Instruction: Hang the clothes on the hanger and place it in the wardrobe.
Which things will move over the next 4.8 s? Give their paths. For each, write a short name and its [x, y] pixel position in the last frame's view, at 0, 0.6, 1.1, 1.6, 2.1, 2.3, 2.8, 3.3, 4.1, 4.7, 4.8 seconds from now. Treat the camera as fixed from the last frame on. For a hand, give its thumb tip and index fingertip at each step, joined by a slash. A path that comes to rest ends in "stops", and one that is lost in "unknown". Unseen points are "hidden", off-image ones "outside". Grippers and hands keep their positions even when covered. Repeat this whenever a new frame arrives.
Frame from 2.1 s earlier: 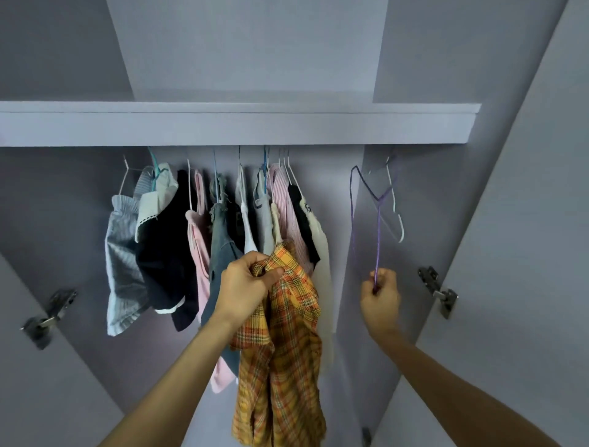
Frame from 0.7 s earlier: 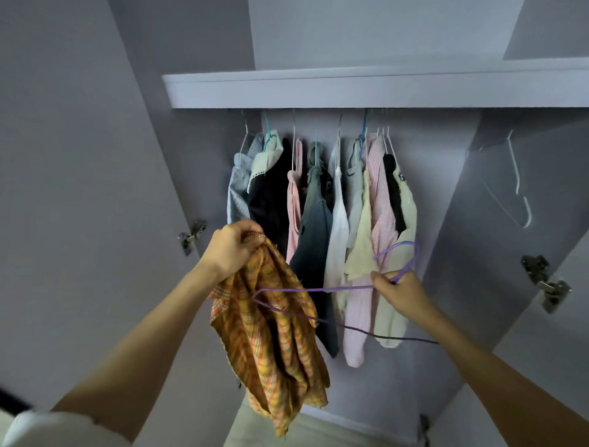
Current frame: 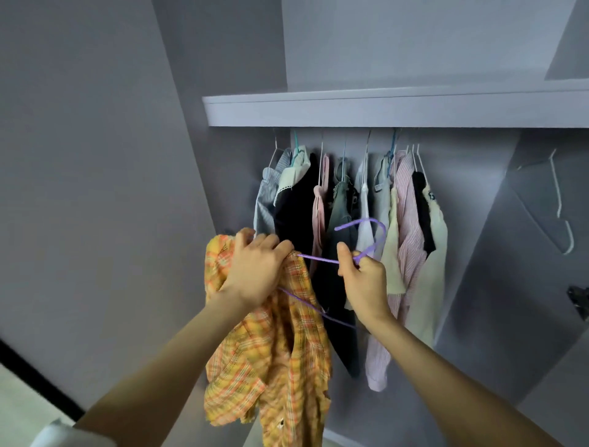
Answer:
orange plaid shirt: [271, 346] [263, 346] [275, 324] [294, 324] [302, 323] [298, 319] [300, 335] [321, 334] [339, 320] outside outside
purple hanger: [336, 272] [312, 205] [293, 217] [310, 255] [306, 208] [316, 213] [304, 227] [316, 217] [367, 234] [541, 340] [551, 339]
left hand: [278, 257]/[283, 254] [251, 221]/[250, 233] [235, 229]/[236, 235] [239, 250]/[252, 238] [247, 222]/[253, 212] [264, 221]/[263, 215] [275, 215]/[281, 209] [295, 222]/[297, 219] [344, 239]/[345, 238] [422, 288]/[428, 280] [429, 284]/[434, 273]
right hand: [339, 246]/[347, 277] [257, 281]/[265, 259] [347, 251]/[346, 243] [401, 239]/[399, 232] [355, 291]/[360, 291] [377, 213]/[375, 219] [330, 232]/[330, 231] [338, 219]/[339, 213] [444, 280]/[440, 286] outside outside

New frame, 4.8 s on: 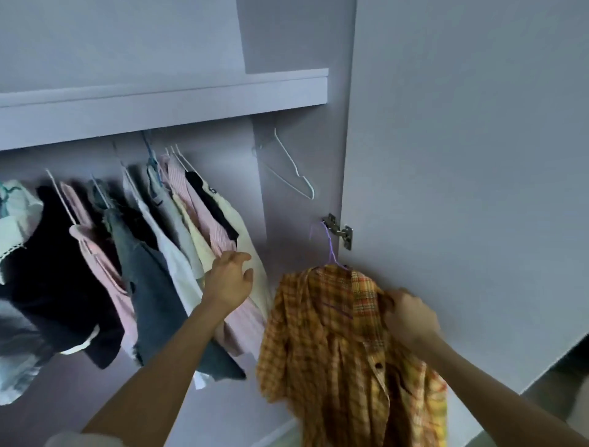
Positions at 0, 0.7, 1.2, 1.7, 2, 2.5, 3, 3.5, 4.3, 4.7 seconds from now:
orange plaid shirt: [348, 359] [294, 265] [258, 235] [250, 233] [252, 241] [247, 220] stops
purple hanger: [331, 260] [274, 174] [223, 138] [204, 135] [200, 147] stops
left hand: [248, 267]/[248, 255] [243, 210]/[239, 199] [221, 211]/[218, 195] [219, 212]/[215, 194] [212, 216]/[203, 195] [160, 309]/[160, 296] outside unknown
right hand: [389, 301]/[379, 290] [306, 219]/[304, 214] [249, 185]/[249, 181] [235, 178]/[232, 178] [232, 189]/[228, 190] [210, 289]/[204, 294] outside unknown

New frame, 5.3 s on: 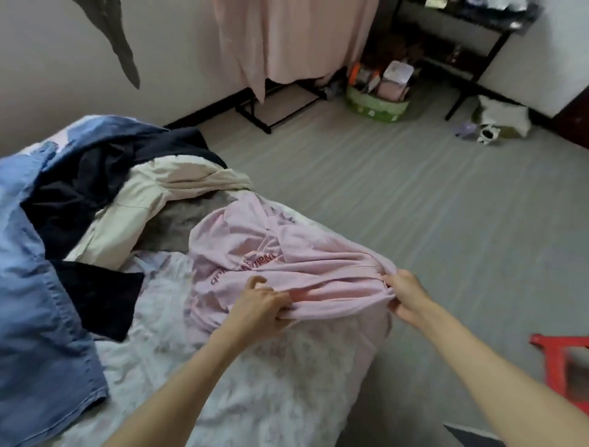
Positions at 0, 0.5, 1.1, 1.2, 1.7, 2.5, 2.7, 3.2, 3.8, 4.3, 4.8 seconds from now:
pink printed T-shirt: [276, 272] outside hidden hidden hidden hidden hidden hidden hidden hidden hidden
left hand: [292, 313]/[292, 305] outside unknown
right hand: [382, 286]/[371, 275] outside unknown

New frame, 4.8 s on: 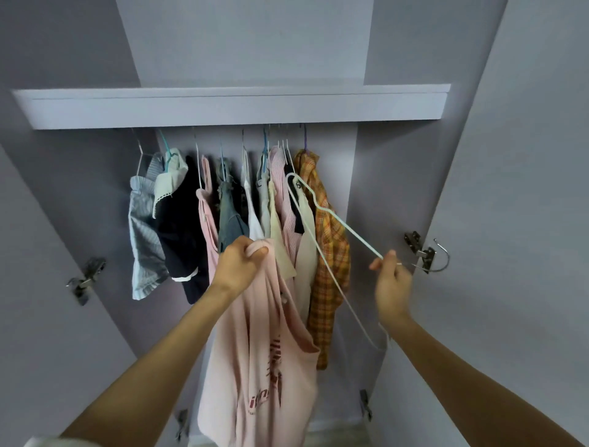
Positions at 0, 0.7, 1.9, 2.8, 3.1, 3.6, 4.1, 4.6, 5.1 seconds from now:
pale green wire hanger: [354, 258] [294, 157] [265, 195] [264, 198] [256, 195] [265, 201] [262, 216] [260, 217] [210, 203]
pink printed T-shirt: [260, 355] [245, 331] [229, 300] [246, 312] [260, 315] [247, 327] [260, 330] [268, 327] [232, 332]
left hand: [262, 245]/[256, 252] [235, 239]/[239, 238] [133, 194]/[141, 197] [121, 220]/[133, 216] [153, 228]/[162, 224] [163, 255]/[150, 237] [188, 252]/[188, 248] [227, 233]/[231, 245] [164, 225]/[173, 233]
right hand: [392, 251]/[372, 268] [332, 177]/[336, 191] [302, 192]/[296, 189] [293, 177]/[289, 172] [274, 163]/[269, 162] [279, 180]/[272, 188] [283, 202]/[275, 207] [267, 199]/[262, 203] [330, 228]/[323, 231]

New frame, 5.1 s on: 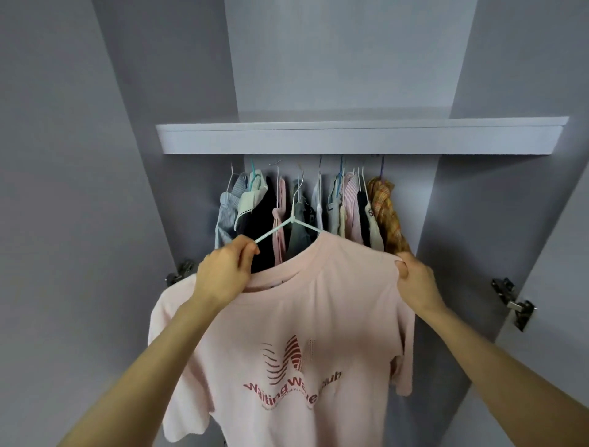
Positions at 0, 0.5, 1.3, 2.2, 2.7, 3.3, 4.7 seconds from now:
pale green wire hanger: [293, 226] [256, 261] [335, 263] [499, 288] [462, 203] [406, 178] hidden
pink printed T-shirt: [294, 350] [289, 364] [303, 356] [536, 441] [453, 300] [420, 267] hidden
left hand: [250, 240]/[255, 248] [254, 250]/[254, 266] [336, 250]/[327, 262] [404, 273]/[401, 268] [405, 234]/[406, 218] [397, 234]/[396, 218] outside
right hand: [403, 261]/[394, 263] [369, 285]/[376, 292] [367, 295]/[374, 304] [543, 328]/[538, 329] [475, 240]/[478, 237] [417, 201]/[419, 199] outside

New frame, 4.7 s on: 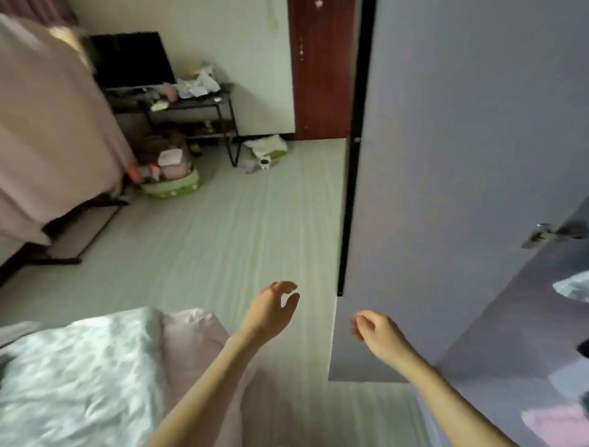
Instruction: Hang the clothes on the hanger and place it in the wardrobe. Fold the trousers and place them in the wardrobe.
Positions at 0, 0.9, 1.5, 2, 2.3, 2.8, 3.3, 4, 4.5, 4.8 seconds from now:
left hand: [295, 293]/[296, 287] outside [44, 218]/[40, 220] outside outside outside outside outside outside outside
right hand: [359, 320]/[350, 327] [75, 307]/[70, 318] [83, 200]/[78, 203] outside outside outside outside outside outside outside

